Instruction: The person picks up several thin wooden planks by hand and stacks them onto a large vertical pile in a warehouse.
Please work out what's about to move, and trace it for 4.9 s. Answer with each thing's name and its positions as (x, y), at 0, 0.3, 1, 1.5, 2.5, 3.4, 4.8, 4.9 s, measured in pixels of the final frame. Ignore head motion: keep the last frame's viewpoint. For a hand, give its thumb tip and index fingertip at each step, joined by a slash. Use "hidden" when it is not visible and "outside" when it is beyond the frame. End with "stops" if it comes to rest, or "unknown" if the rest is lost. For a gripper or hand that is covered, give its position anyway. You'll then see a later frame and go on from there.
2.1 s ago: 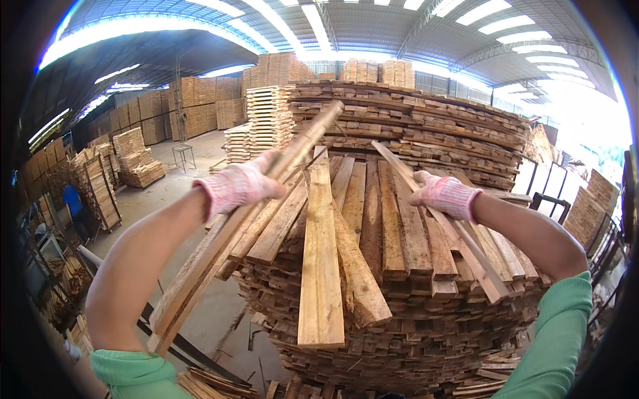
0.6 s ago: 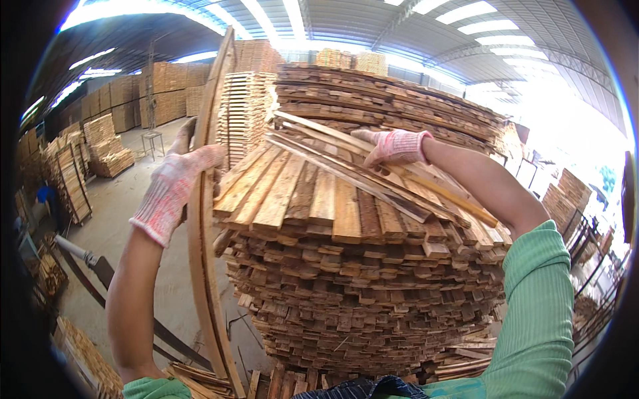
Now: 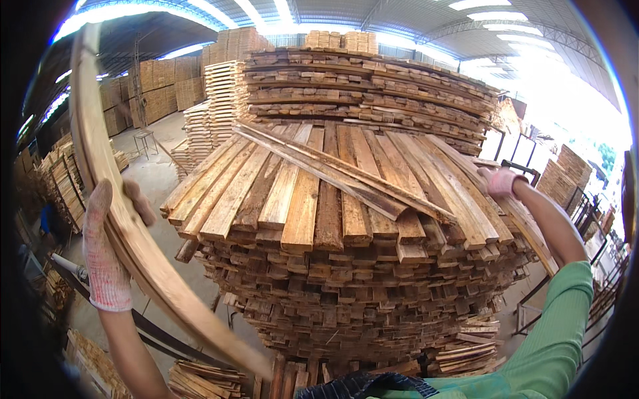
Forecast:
bunch of long wooden strips: (135, 239) (151, 279) (276, 312) (312, 268) (293, 280) (346, 272) (295, 316) (306, 277)
pair of long wooden strips: (334, 172) (334, 172) (345, 158) (339, 146) (308, 130) (330, 124) stops
left hand: (101, 179)/(125, 175) (130, 255)/(148, 241) (269, 316)/(281, 304) (316, 244)/(322, 242) (334, 272)/(335, 268) (312, 237)/(322, 232) (272, 297)/(277, 300) (302, 258)/(308, 265)
right hand: (480, 188)/(482, 173) (338, 166)/(343, 153) (334, 165)/(326, 135) (377, 161)/(368, 138) (354, 136)/(342, 122) (441, 170)/(430, 163) (436, 186)/(423, 176) (437, 187)/(424, 176)

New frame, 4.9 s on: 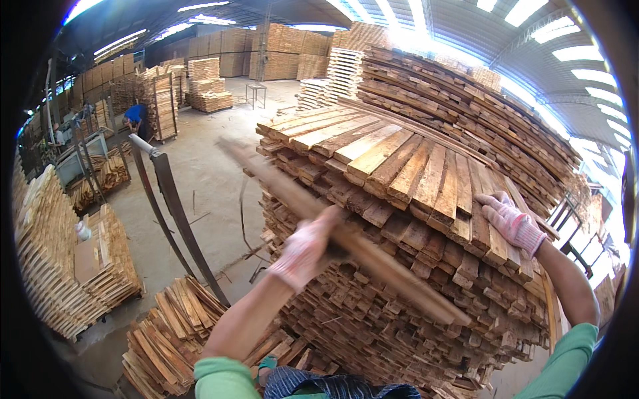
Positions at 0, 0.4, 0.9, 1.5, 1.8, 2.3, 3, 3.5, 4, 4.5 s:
bunch of long wooden strips: (334, 229) (343, 229) (381, 128) (386, 151) (384, 154) (418, 172) (406, 167) (404, 164) hidden hidden
pair of pale wooden planks: (534, 234) (534, 234) (534, 234) (534, 234) (534, 234) (534, 234) (554, 246) (434, 175) (514, 228) hidden
left hand: (338, 205)/(341, 217) (330, 191)/(335, 198) (413, 144)/(398, 155) (412, 174)/(416, 140) (395, 150)/(398, 139) (400, 172)/(403, 143) (392, 150)/(394, 148) (378, 120)/(382, 101) (360, 343)/(365, 331) (373, 381)/(374, 376)
right hand: (485, 211)/(478, 198) (464, 266)/(455, 226) (467, 195)/(458, 160) (467, 208)/(461, 176) (469, 209)/(465, 177) (529, 192)/(534, 171) (542, 245)/(550, 217) (423, 149)/(421, 147) (568, 275)/(571, 257) outside

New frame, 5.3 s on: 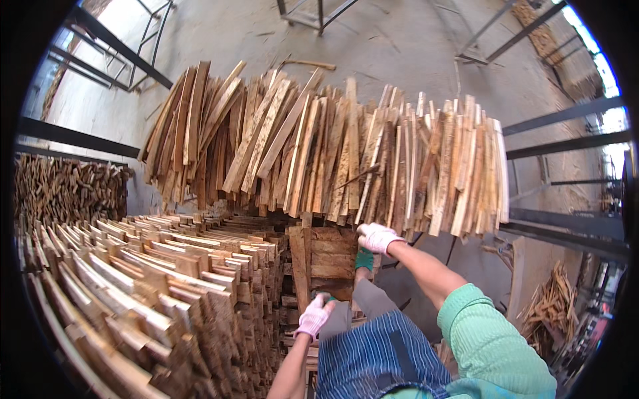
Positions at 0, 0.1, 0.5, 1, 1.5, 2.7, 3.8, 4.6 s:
bundle of short wooden planks: (324, 155) (324, 155) (324, 155) (322, 161) (324, 167) (346, 211) (371, 227) (376, 157)
yellowish wooden plank: hidden hidden hidden hidden hidden (368, 214) (387, 229) hidden
dark bark sliver: (356, 177) (356, 177) (365, 144) (376, 99) hidden hidden hidden hidden
left hand: (332, 302)/(326, 297) (322, 257)/(316, 251) (292, 191)/(267, 184) (321, 204)/(296, 201) (312, 202)/(292, 199) (357, 253)/(339, 248) (366, 224)/(371, 232) unknown
right hand: (363, 237)/(363, 232) (367, 205)/(368, 203) (368, 187)/(362, 175) (393, 136)/(397, 133) (352, 182)/(365, 180) (370, 248)/(375, 242) (382, 228)/(381, 227) unknown

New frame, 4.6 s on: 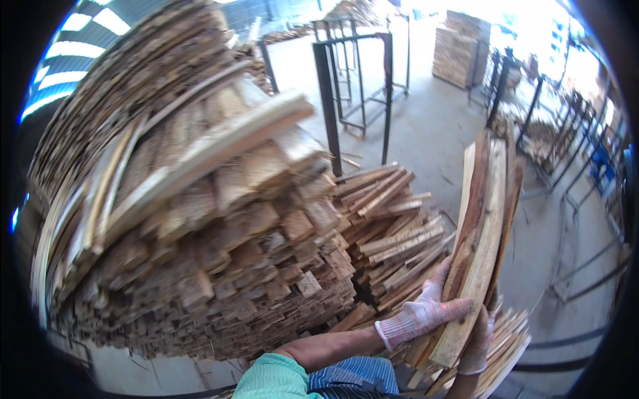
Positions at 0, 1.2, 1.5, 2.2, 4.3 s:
bundle of short wooden planks: (479, 249) (192, 144) (239, 167) (202, 141) (218, 135)
yellowish wooden plank: (509, 219) (61, 114) (54, 216) (55, 235) (55, 235)
left hand: (469, 302)/(447, 261) (164, 129)/(156, 123) (214, 123)/(207, 104) (150, 131)/(137, 139) (146, 156)/(142, 144)
right hand: (485, 303)/(487, 280) (39, 145)/(72, 119) (41, 216)/(53, 201) (162, 102)/(213, 71) (226, 88)/(232, 53)

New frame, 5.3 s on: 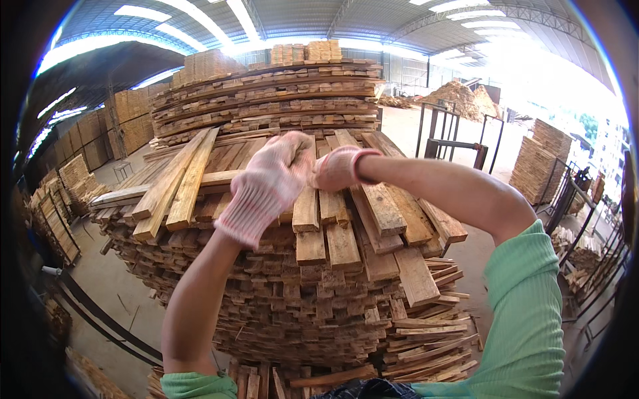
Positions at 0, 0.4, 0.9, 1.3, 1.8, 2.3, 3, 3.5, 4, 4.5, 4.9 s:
bundle of short wooden planks: (369, 199) (381, 186) (390, 191) (393, 178) (397, 207) (396, 192) (352, 178) (426, 186) (428, 175) (421, 184) (420, 186)
left hand: (312, 155)/(306, 146) (357, 286)/(355, 251) (367, 259)/(373, 234) (346, 266)/(355, 252) (350, 246)/(351, 226) (349, 248)/(346, 228) (351, 269)/(336, 233) (338, 254)/(326, 231) (335, 257)/(325, 231) (333, 258)/(320, 234) (334, 258)/(320, 233)
right hand: (318, 184)/(330, 180) (357, 160)/(362, 151) (367, 178)/(369, 164) (364, 157)/(373, 142) (372, 198)/(375, 180) (365, 181)/(368, 147) (333, 165)/(335, 154) (392, 160)/(392, 144) (396, 154)/(396, 137) (387, 153)/(395, 144) (386, 161)/(390, 156)

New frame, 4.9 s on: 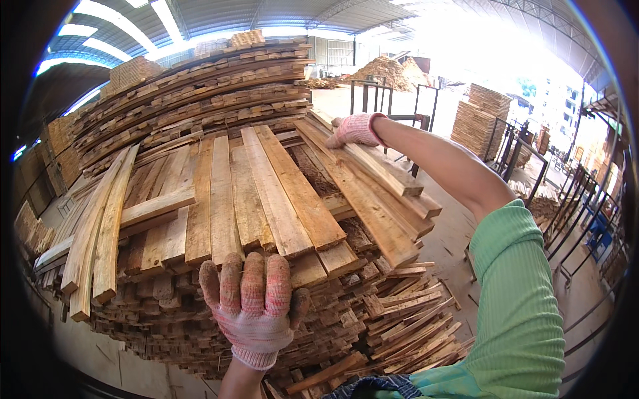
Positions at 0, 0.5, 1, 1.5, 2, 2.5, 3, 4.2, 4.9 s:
bundle of short wooden planks: (371, 168) (355, 157) (322, 170) (335, 174) (354, 175) (328, 170) (318, 171) (318, 171) hidden
left hand: (299, 287)/(273, 261) (318, 311)/(286, 272) (413, 269)/(405, 235) (397, 253)/(392, 223) (380, 240)/(368, 212) (310, 252)/(286, 224) (272, 291)/(234, 257) (215, 291)/(177, 259) (356, 314)/(354, 300)
right hand: (332, 147)/(335, 141) (315, 141)/(319, 131) (300, 151)/(300, 144) (331, 146)/(325, 135) (382, 156)/(372, 135) (342, 240)/(360, 197) (339, 150)/(342, 133) (333, 135)/(334, 128) outside

